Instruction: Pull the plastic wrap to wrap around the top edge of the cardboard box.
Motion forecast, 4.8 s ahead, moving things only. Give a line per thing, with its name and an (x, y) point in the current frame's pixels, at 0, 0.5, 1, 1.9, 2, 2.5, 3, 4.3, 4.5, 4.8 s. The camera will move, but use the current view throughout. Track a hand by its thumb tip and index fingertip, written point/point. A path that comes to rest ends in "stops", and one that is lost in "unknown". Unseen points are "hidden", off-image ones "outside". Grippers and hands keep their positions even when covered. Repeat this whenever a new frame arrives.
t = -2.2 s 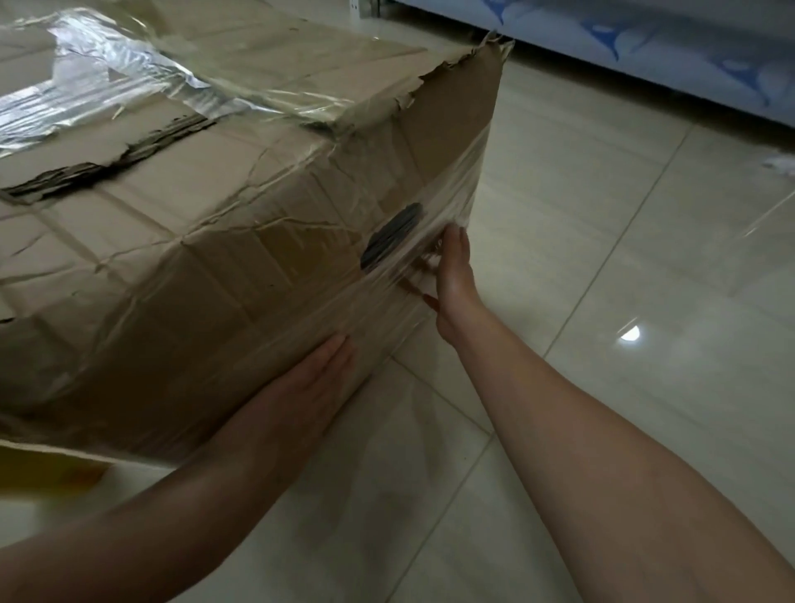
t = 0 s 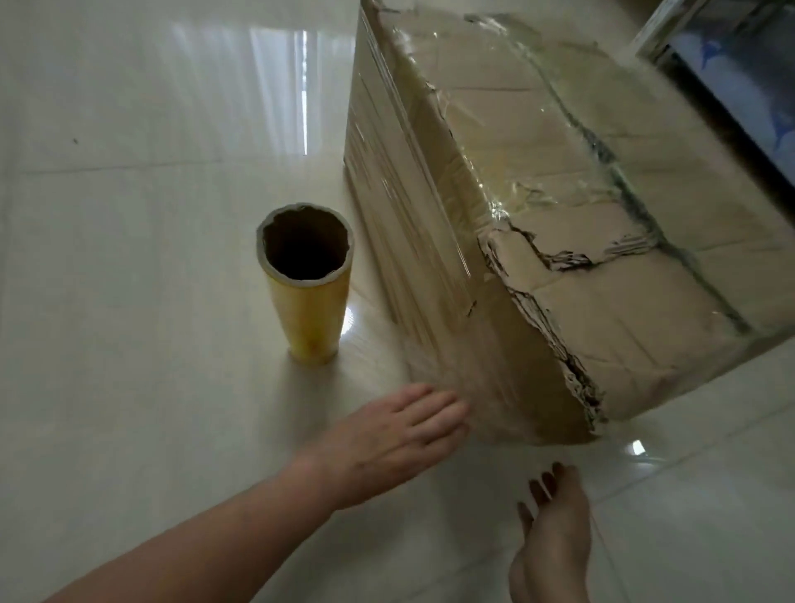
yellow roll of plastic wrap: (308, 283) (308, 283) (308, 283) (307, 290) (305, 286) (316, 183) (338, 223) (297, 174) (281, 136) (268, 126)
left hand: (421, 433)/(453, 417) outside/(82, 243) (265, 26)/(291, 24) (318, 209)/(338, 217) (314, 205)/(336, 212) (312, 110)/(307, 98) (337, 154)/(377, 150) (326, 102)/(348, 107) (292, 69)/(294, 52) (258, 64)/(258, 49)
right hand: (564, 464)/(552, 454) (558, 404)/(518, 416) (433, 196)/(406, 235) (350, 239)/(358, 261) (346, 239)/(354, 261) (361, 139)/(369, 139) (350, 191)/(376, 195) (324, 148)/(345, 142) (314, 101)/(325, 94) (302, 76)/(322, 79)

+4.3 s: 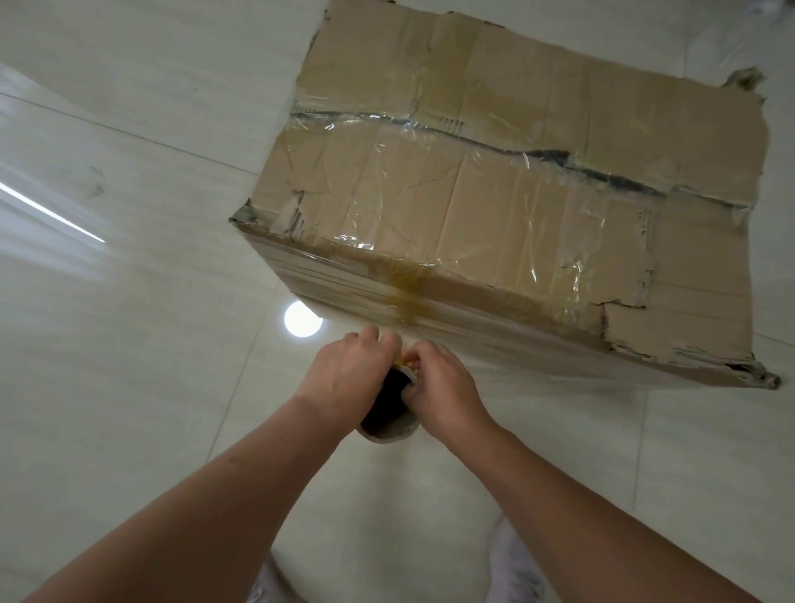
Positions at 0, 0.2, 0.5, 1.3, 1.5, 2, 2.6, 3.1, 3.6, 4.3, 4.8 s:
yellow roll of plastic wrap: (391, 400) (349, 397) (319, 398) (343, 422) (330, 416) (270, 352) (292, 362) (222, 340) (252, 336) (172, 322) (204, 316)
left hand: (378, 359)/(387, 339) (320, 366)/(313, 360) (283, 389)/(269, 382) (326, 371)/(334, 364) (311, 370)/(310, 364) (226, 338)/(220, 337) (247, 321)/(255, 304) (174, 325)/(162, 321) (194, 301)/(202, 277) (111, 313)/(99, 309) (154, 289)/(158, 253)
right hand: (410, 380)/(401, 351) (362, 364)/(351, 344) (318, 354)/(320, 331) (371, 402)/(375, 381) (367, 387)/(369, 372) (282, 321)/(275, 308) (309, 344)/(311, 329) (227, 296)/(218, 292) (256, 326)/(264, 303) (159, 279)/(155, 270) (203, 304)/(204, 289)

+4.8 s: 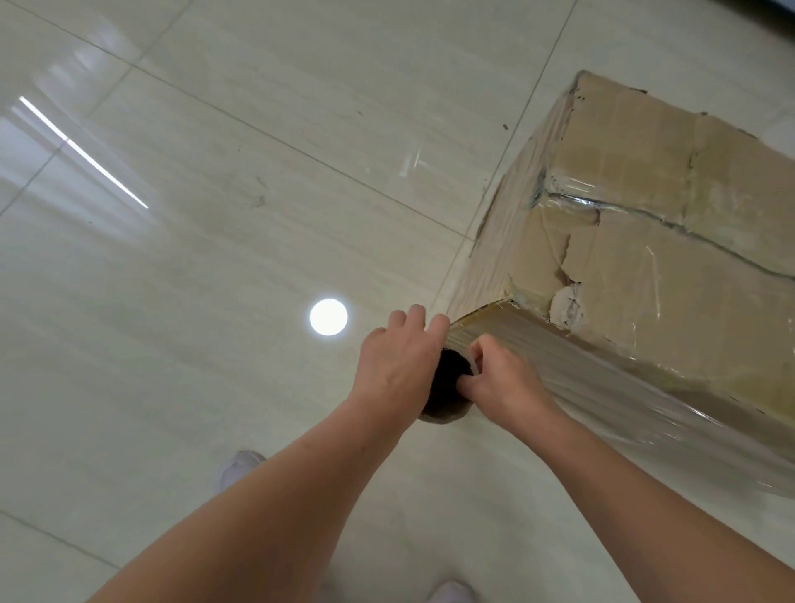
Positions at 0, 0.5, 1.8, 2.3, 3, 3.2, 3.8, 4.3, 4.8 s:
yellow roll of plastic wrap: (446, 383) (371, 373) (378, 335) (372, 297) (363, 255) (367, 258) (372, 261) (374, 222) (379, 222)
left hand: (422, 357)/(432, 322) (335, 349)/(330, 341) (346, 299)/(345, 287) (332, 314)/(334, 282) (334, 239)/(330, 224) (340, 231)/(340, 217) (345, 225)/(354, 213) (342, 193)/(347, 184) (350, 184)/(357, 174)
right hand: (459, 376)/(466, 362) (378, 329)/(368, 325) (397, 305)/(388, 296) (383, 275)/(387, 256) (384, 236)/(370, 223) (377, 232)/(370, 220) (398, 245)/(391, 229) (385, 195)/(378, 178) (394, 211)/(394, 205)

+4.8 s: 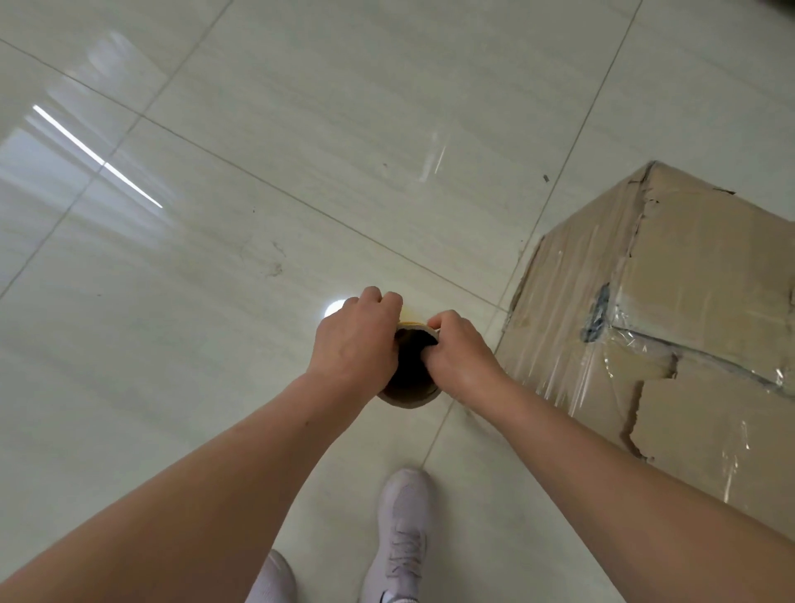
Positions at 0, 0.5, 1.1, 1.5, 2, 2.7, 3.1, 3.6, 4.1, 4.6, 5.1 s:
yellow roll of plastic wrap: (411, 361) (418, 310) (398, 340) (396, 305) (393, 285) (399, 295) (428, 272) (441, 252) (469, 256) (481, 239) (477, 238)
left hand: (379, 323)/(387, 304) (382, 278)/(385, 264) (376, 282)/(390, 261) (367, 247)/(372, 238) (366, 233)/(369, 219) (386, 182)/(397, 174) (409, 141)/(420, 129) (426, 115)/(430, 102) (460, 110)/(473, 104) (483, 98)/(482, 99) (496, 104)/(482, 110)
right hand: (428, 345)/(427, 327) (436, 268)/(427, 268) (412, 318)/(419, 296) (418, 253)/(413, 258) (422, 259)/(428, 266) (406, 224)/(410, 231) (449, 175)/(441, 180) (464, 164)/(462, 168) (487, 170)/(489, 176) (509, 129)/(513, 148) (525, 127)/(519, 144)

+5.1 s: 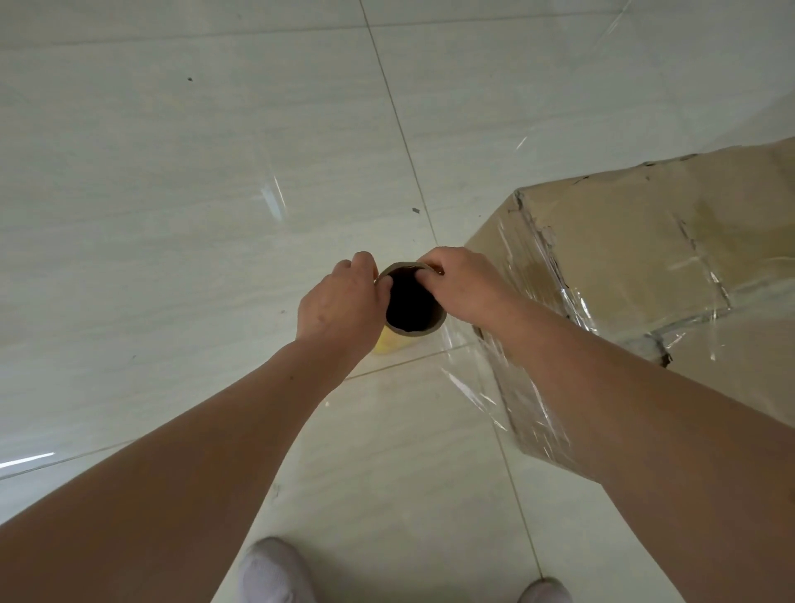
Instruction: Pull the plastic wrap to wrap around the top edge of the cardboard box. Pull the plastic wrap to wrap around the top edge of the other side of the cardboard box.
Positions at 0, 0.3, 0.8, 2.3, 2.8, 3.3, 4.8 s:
yellow roll of plastic wrap: (407, 305) (377, 305) stops
left hand: (382, 268)/(367, 270) (385, 277)/(371, 253) (549, 332)/(550, 293) (637, 440)/(693, 433) unknown
right hand: (419, 264)/(417, 268) (440, 249)/(439, 244) (659, 265)/(659, 234) (794, 417)/(764, 402) (748, 422)/(712, 400) (728, 443)/(688, 429) (604, 416)/(583, 372)

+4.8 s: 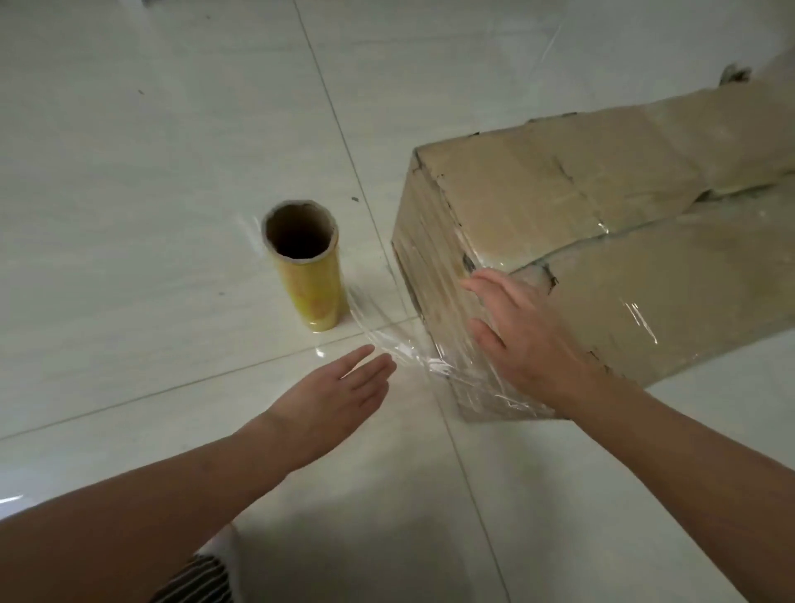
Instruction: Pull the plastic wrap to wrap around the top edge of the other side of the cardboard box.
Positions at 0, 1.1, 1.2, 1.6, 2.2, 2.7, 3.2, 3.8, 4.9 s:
yellow roll of plastic wrap: (308, 264) (325, 358) (320, 369) (321, 351) (352, 299) (346, 308) (375, 251) (388, 228) (410, 253)
left hand: (356, 403)/(399, 376) (305, 195)/(319, 184) (305, 202)/(327, 192) (291, 196)/(315, 174) (321, 113)/(319, 99) (347, 111)/(362, 105) (351, 62)/(357, 44) (366, 58)/(373, 47) (402, 47)/(408, 44)
right hand: (473, 315)/(463, 286) (318, 221)/(339, 232) (320, 230)/(341, 235) (332, 200)/(349, 204) (357, 146)/(368, 160) (365, 132)/(367, 143) (384, 88)/(391, 94) (413, 88)/(412, 103) (426, 96)/(426, 110)

